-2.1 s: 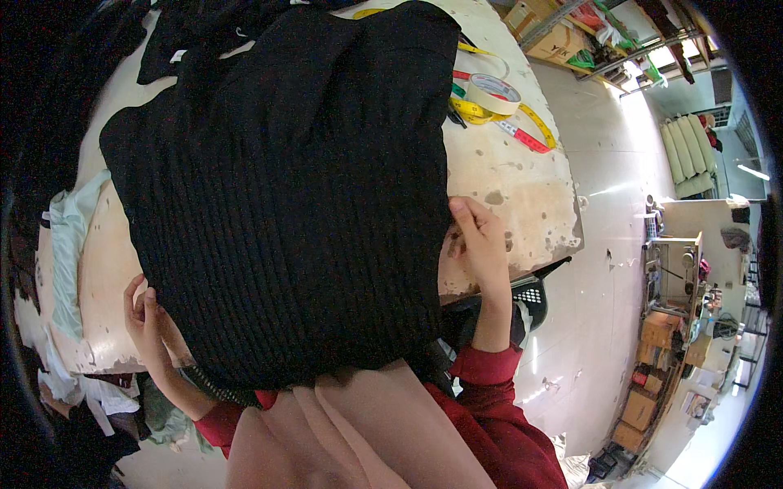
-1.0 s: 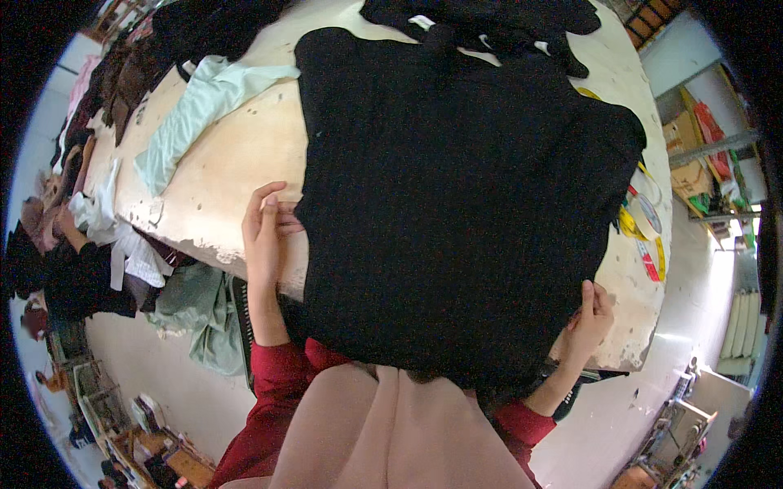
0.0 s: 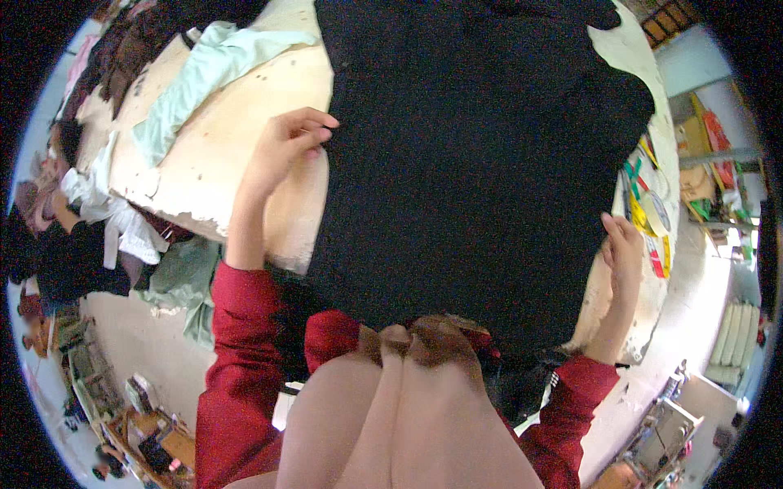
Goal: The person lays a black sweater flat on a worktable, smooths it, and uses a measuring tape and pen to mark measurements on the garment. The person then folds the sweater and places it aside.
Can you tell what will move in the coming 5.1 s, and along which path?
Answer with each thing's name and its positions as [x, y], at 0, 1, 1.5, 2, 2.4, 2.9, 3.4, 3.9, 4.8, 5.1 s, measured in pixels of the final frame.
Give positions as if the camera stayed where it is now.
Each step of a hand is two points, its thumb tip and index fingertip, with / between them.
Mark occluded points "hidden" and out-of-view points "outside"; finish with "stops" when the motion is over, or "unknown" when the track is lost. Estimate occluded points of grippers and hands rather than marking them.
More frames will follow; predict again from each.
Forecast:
black ribbed sweater: [471, 153] [489, 138] [474, 145] [474, 145] [474, 145] [474, 145] [474, 145] [474, 145] [464, 181] [473, 179]
left hand: [323, 133]/[331, 124] [382, 185]/[368, 139] unknown
right hand: [605, 213]/[600, 219] [600, 224]/[617, 206] [521, 264]/[547, 221] [504, 295]/[519, 253] [498, 286]/[520, 250] [481, 268]/[489, 255] [484, 267]/[492, 255] [487, 267]/[493, 254] [569, 179]/[595, 159] [655, 162]/[651, 173]

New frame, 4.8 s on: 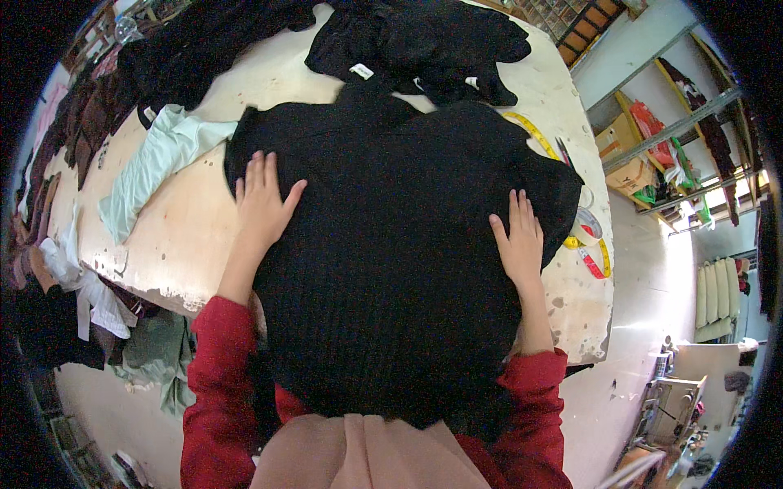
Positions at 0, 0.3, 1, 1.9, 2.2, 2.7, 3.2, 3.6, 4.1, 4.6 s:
black ribbed sweater: [394, 238] [401, 235] [396, 224] [402, 228] [401, 226] [401, 227] [412, 232] [398, 214] stops
left hand: [303, 183]/[271, 153] [259, 142]/[250, 138] [214, 150]/[206, 138] [237, 262]/[237, 238] [233, 256]/[231, 234] [248, 225]/[242, 238] [295, 215]/[300, 185] [526, 230]/[520, 213] [519, 214]/[502, 221] [526, 221]/[508, 220]
right hand: [488, 216]/[512, 191] [571, 175]/[571, 186] [578, 202]/[573, 203] [530, 279]/[534, 262] [530, 285]/[539, 259] [520, 268]/[513, 271] [514, 273]/[520, 279] [510, 276]/[521, 275] [517, 251]/[520, 250] [512, 240]/[513, 243]

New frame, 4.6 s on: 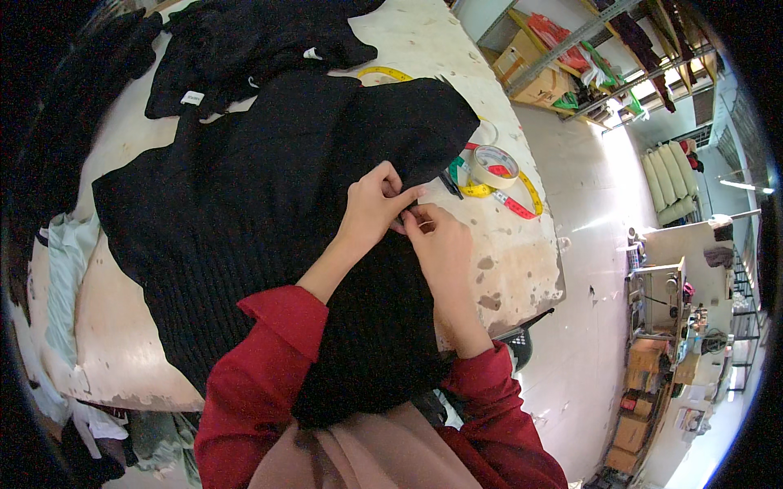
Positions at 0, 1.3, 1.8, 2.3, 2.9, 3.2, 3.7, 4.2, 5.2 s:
black ribbed sweater: [279, 232] [285, 238] [285, 237] [290, 239] [281, 242] [244, 275] [250, 254] [240, 264] [234, 265]
left hand: [420, 187]/[399, 191] [429, 205]/[428, 198] [443, 229]/[442, 218] [444, 235]/[442, 229] [412, 278]/[423, 245] [175, 366]/[163, 341] [190, 355]/[181, 341] [195, 357]/[180, 322] [174, 339]/[161, 325]
right hand: [412, 213]/[415, 214] [435, 265]/[443, 264] [439, 266]/[443, 268] [447, 267]/[447, 273] [449, 244]/[465, 246] [217, 280]/[199, 272] [174, 258]/[166, 259] [175, 295]/[173, 289] [158, 303]/[162, 295]

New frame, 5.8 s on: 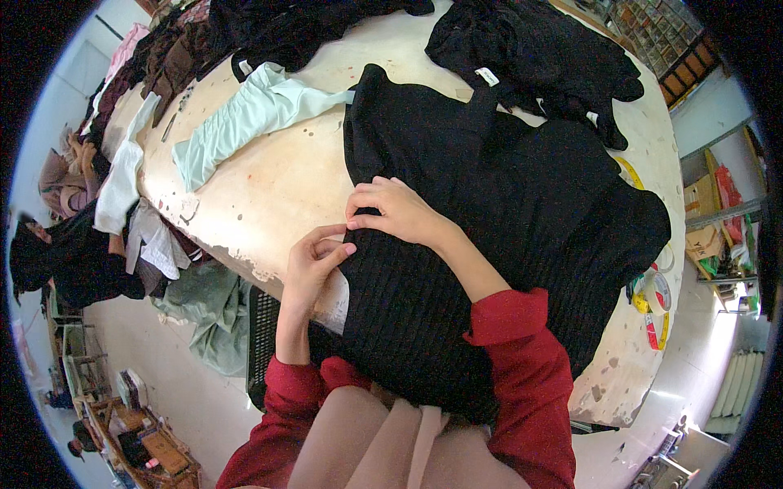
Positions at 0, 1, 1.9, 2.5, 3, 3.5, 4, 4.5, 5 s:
black ribbed sweater: [475, 242] [480, 266] [514, 272] [537, 259] [537, 259] [487, 246] [460, 252] [477, 243] [477, 243]
multicolored measuring tape: [645, 306] [645, 306] [645, 306] [640, 284] [628, 261] [587, 252] [596, 241] [499, 255] [507, 311]
left hand: [353, 247]/[340, 236] [378, 241]/[368, 203] [323, 241]/[315, 224] [520, 252]/[537, 223] [543, 294]/[568, 235] [454, 305]/[473, 292] [314, 252]/[313, 228] [333, 253]/[335, 243] [330, 260]/[329, 255]
right hand: [350, 227]/[356, 220] [538, 282]/[567, 245] [584, 338]/[579, 350] [662, 253]/[664, 254] [601, 293]/[606, 273] [592, 311]/[590, 310] [561, 264]/[552, 243] [363, 260]/[367, 260] [466, 327]/[455, 309]

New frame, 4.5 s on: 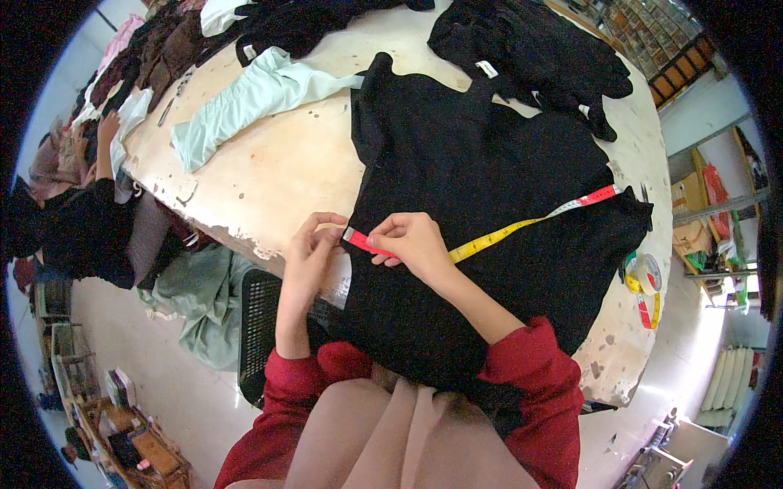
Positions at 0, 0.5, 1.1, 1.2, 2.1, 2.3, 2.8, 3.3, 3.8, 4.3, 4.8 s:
black ribbed sweater: [471, 226] [471, 226] [471, 240] [468, 238] [480, 221] [480, 221] [480, 221] [483, 222] [482, 220] [475, 222] [485, 211]
multicolored measuring tape: [502, 232] [509, 287] [504, 267] [502, 266] [545, 192] [567, 206] [519, 283] [504, 283] [503, 282] [515, 284] [523, 283]
left hand: [339, 229]/[341, 220] [334, 238]/[332, 233] [324, 224]/[321, 221] [326, 228]/[325, 224] [327, 228]/[330, 227] [328, 229]/[330, 228] [327, 226]/[329, 225] [327, 226]/[329, 225] [328, 224]/[330, 224] [371, 204]/[384, 188] [606, 194]/[589, 176]
right hand: [369, 236]/[372, 237] [472, 301]/[460, 284] [640, 269]/[634, 289] [621, 260]/[622, 283] [650, 156]/[654, 145] [695, 184]/[693, 176] [657, 284]/[653, 294] [643, 193]/[640, 197] [633, 197]/[638, 174] [621, 179]/[619, 166] [627, 193]/[625, 189]

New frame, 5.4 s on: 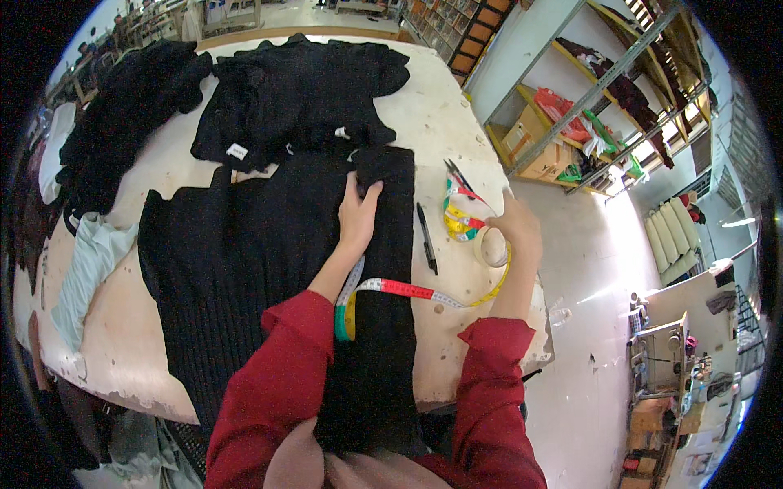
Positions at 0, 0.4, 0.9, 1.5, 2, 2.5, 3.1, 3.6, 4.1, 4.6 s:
black ribbed sweater: [281, 281] [291, 285] [299, 296] [302, 295] [310, 294] [298, 297] stops
multicolored measuring tape: [373, 286] [392, 285] [358, 358] [356, 370] [361, 373] [239, 394] [287, 357] [297, 347] [260, 360] [334, 358]
left hand: [376, 179]/[358, 174] [388, 206]/[374, 199] [185, 326]/[190, 323] [186, 322]/[190, 318] [184, 323]/[189, 316] [149, 345]/[141, 322] [181, 367]/[181, 365] [173, 365]/[184, 357] [181, 364]/[180, 355] [168, 363]/[167, 354]
right hand: [487, 214]/[494, 207] [435, 277]/[431, 277] [414, 320]/[416, 324] [431, 348]/[437, 311] [452, 346]/[447, 312] [175, 373]/[183, 361] [180, 360]/[173, 349] [192, 362]/[202, 367] [244, 373]/[243, 359] [446, 338]/[442, 339]

